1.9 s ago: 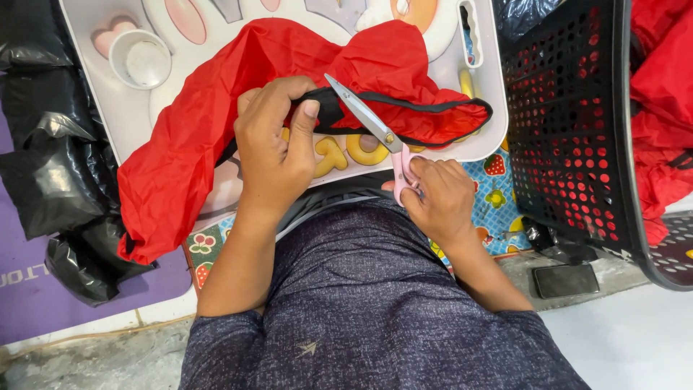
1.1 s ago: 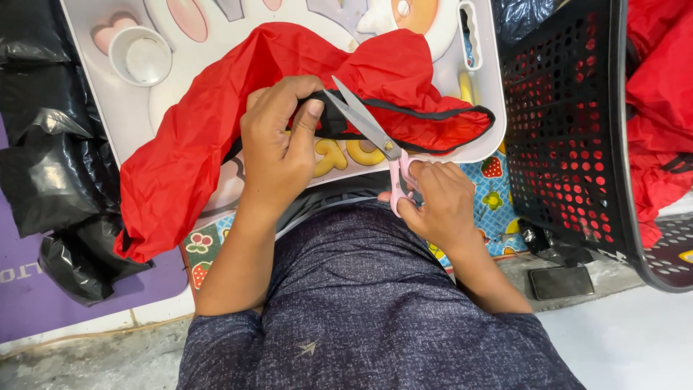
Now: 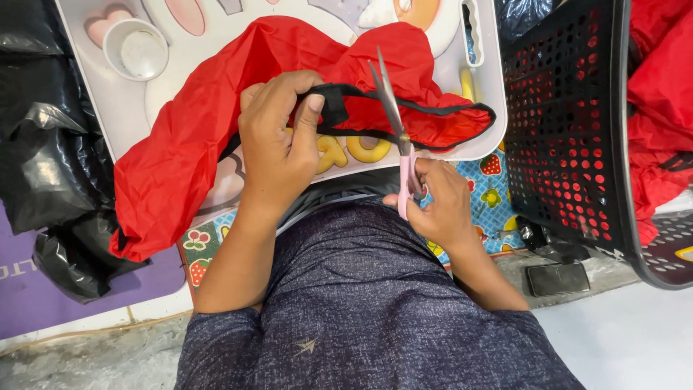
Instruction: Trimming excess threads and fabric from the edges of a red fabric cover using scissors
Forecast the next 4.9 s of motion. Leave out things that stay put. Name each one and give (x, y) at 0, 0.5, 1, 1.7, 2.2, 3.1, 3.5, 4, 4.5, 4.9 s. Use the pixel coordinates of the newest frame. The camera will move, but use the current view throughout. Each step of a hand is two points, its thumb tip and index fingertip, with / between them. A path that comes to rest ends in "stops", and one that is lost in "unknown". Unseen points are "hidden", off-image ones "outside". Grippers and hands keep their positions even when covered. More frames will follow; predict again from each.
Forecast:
red fabric cover with black trim: (260, 57) (260, 60) (256, 58) (258, 60) (259, 56) (255, 55) (248, 53) (239, 54) (243, 45) (253, 41)
pink-handled scissors: (403, 139) (388, 143) (385, 140) (413, 75) (396, 123) (404, 133) (396, 147) (385, 148) (388, 143) (385, 132)
left hand: (315, 96)/(323, 96) (320, 99)/(330, 100) (320, 98)/(329, 96) (329, 104)/(330, 108) (314, 100)/(321, 94) (323, 95)/(319, 93) (284, 92)/(300, 102) (293, 86)/(275, 75) (291, 75)/(260, 75) (309, 74)/(296, 63)
right hand: (382, 196)/(411, 179) (376, 190)/(407, 178) (374, 178)/(407, 179) (382, 142)/(400, 125) (381, 169)/(408, 165) (383, 182)/(410, 172) (389, 189)/(417, 179) (379, 192)/(407, 181) (381, 188)/(409, 177) (379, 171)/(405, 167)

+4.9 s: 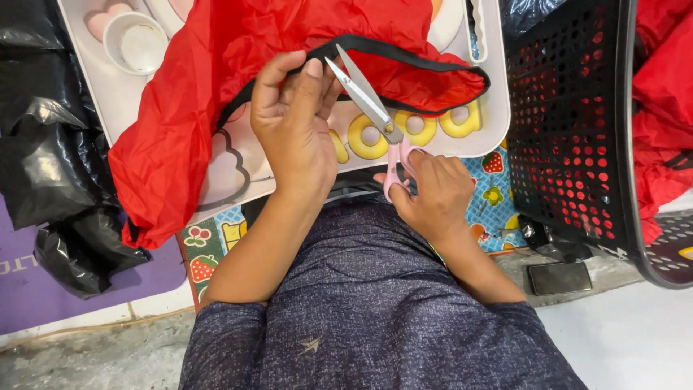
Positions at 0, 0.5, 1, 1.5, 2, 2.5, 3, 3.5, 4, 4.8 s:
pink-handled scissors: (389, 129) (389, 121) (385, 115) (381, 115) (377, 117) (396, 119) (382, 122) stops

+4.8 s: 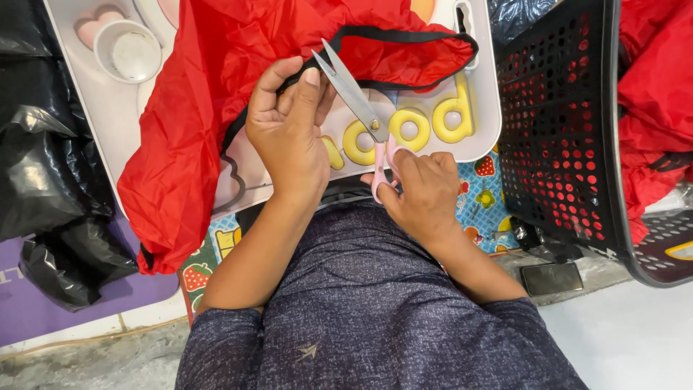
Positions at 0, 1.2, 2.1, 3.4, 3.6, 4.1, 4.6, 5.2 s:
red fabric cover with black trim: (243, 41) (261, 43) (209, 62) (183, 55) (178, 54) (212, 40) (229, 48) (239, 47)
pink-handled scissors: (376, 126) (409, 31) (414, 49) (383, 112) (382, 115) (388, 109) (387, 107) (392, 110)
left hand: (310, 75)/(298, 65) (313, 80)/(317, 77) (312, 49)/(305, 61) (296, 32)/(285, 17) (285, 35)/(280, 19) (310, 43)/(282, 26) (317, 53)/(290, 41) (319, 56)/(292, 45)
right hand: (366, 172)/(394, 164) (375, 63)/(391, 50) (395, 69)/(439, 74) (371, 174)/(399, 155) (377, 170)/(399, 157) (384, 153)/(410, 152) (389, 152)/(409, 151) (384, 157)/(411, 161)

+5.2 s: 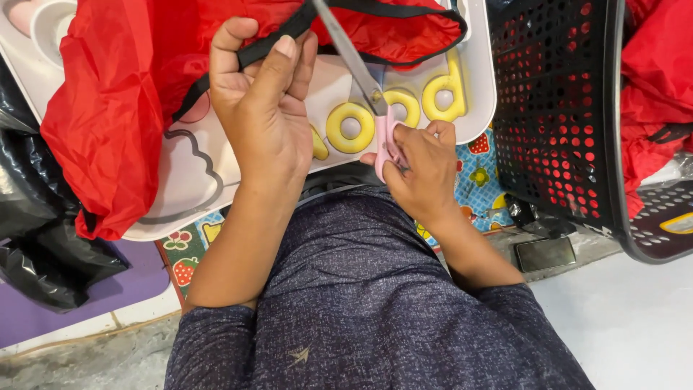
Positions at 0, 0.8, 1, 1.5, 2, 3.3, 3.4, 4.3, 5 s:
red fabric cover with black trim: (189, 38) (175, 61) (173, 62) (168, 63) (167, 68) (196, 56) (196, 54) (212, 41) (208, 39)
pink-handled scissors: (376, 96) (370, 97) (386, 103) (372, 100) (374, 108) (384, 44) (373, 43) (404, 117) (413, 109)
left hand: (285, 43)/(253, 31) (284, 49)/(249, 41) (282, 46)/(245, 39) (285, 52)/(249, 42) (278, 57)/(249, 34) (275, 77)/(284, 91) (285, 79)/(281, 81) (290, 70)/(292, 67) (294, 71)/(290, 64)
right hand: (370, 148)/(398, 152) (370, 143)/(391, 143) (362, 155)/(400, 155) (368, 143)/(391, 146) (371, 152)/(390, 152) (344, 67)/(375, 54) (343, 72)/(362, 64) (422, 166)/(442, 158) (409, 155)/(449, 156)

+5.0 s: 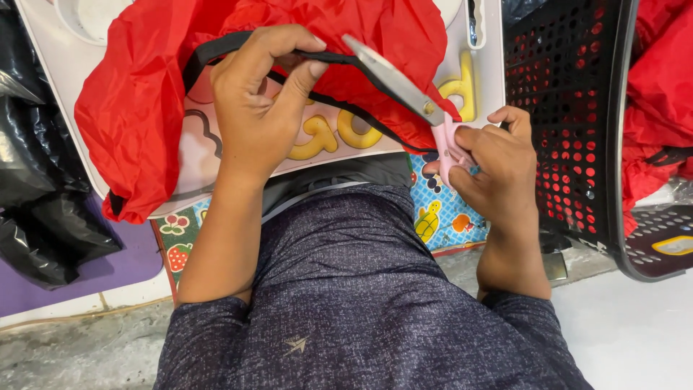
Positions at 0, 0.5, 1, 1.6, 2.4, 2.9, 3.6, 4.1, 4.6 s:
red fabric cover with black trim: (244, 15) (236, 24) (240, 27) (242, 26) (240, 26) (236, 27) (232, 30) (221, 28) (219, 28)
pink-handled scissors: (429, 108) (424, 121) (408, 115) (398, 113) (394, 117) (414, 112) (395, 111) (423, 109) (411, 109)
left hand: (323, 56)/(320, 48) (326, 47)/(320, 38) (332, 56)/(323, 43) (326, 54)/(318, 38) (320, 52)/(316, 40) (307, 42)/(310, 37) (301, 45)/(309, 51) (294, 36)/(302, 56) (293, 38)/(301, 61)
right hand: (421, 153)/(461, 157) (402, 167)/(440, 173) (399, 155)/(430, 158) (391, 154)/(416, 166) (386, 158)/(414, 166) (388, 163)/(420, 162) (414, 149)/(418, 154) (444, 152)/(452, 149) (435, 146)/(443, 144)

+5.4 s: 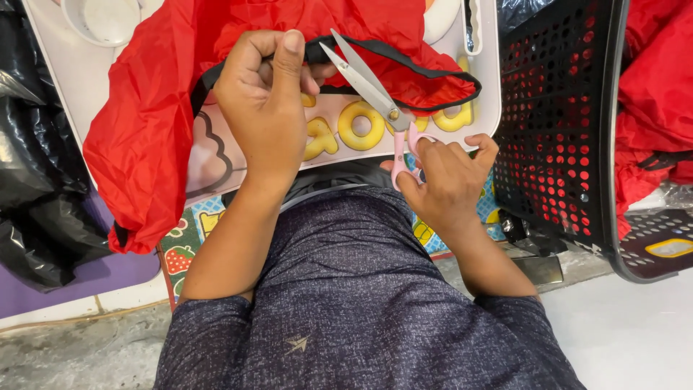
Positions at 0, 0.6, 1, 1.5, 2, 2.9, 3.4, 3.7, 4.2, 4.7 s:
red fabric cover with black trim: (227, 27) (223, 26) (222, 25) (220, 26) (222, 29) (222, 29) (222, 26) (226, 23) (244, 24) (251, 23)
pink-handled scissors: (394, 115) (389, 119) (386, 119) (386, 114) (384, 119) (386, 121) (391, 131) (389, 130) stops
left hand: (291, 34)/(301, 56) (288, 37)/(296, 58) (286, 37)/(293, 53) (291, 40)/(297, 56) (297, 49)/(302, 60) (300, 57)/(296, 38) (301, 61)/(293, 50) (308, 64)/(280, 49) (318, 67)/(291, 60) (321, 70)/(294, 65)
right hand: (390, 154)/(416, 154) (382, 164)/(412, 164) (388, 163)/(413, 171) (393, 153)/(409, 160) (383, 155)/(405, 155) (378, 162)/(405, 171) (379, 173)/(406, 173) (375, 170)/(404, 169) (376, 166)/(401, 169) (378, 165)/(404, 171)

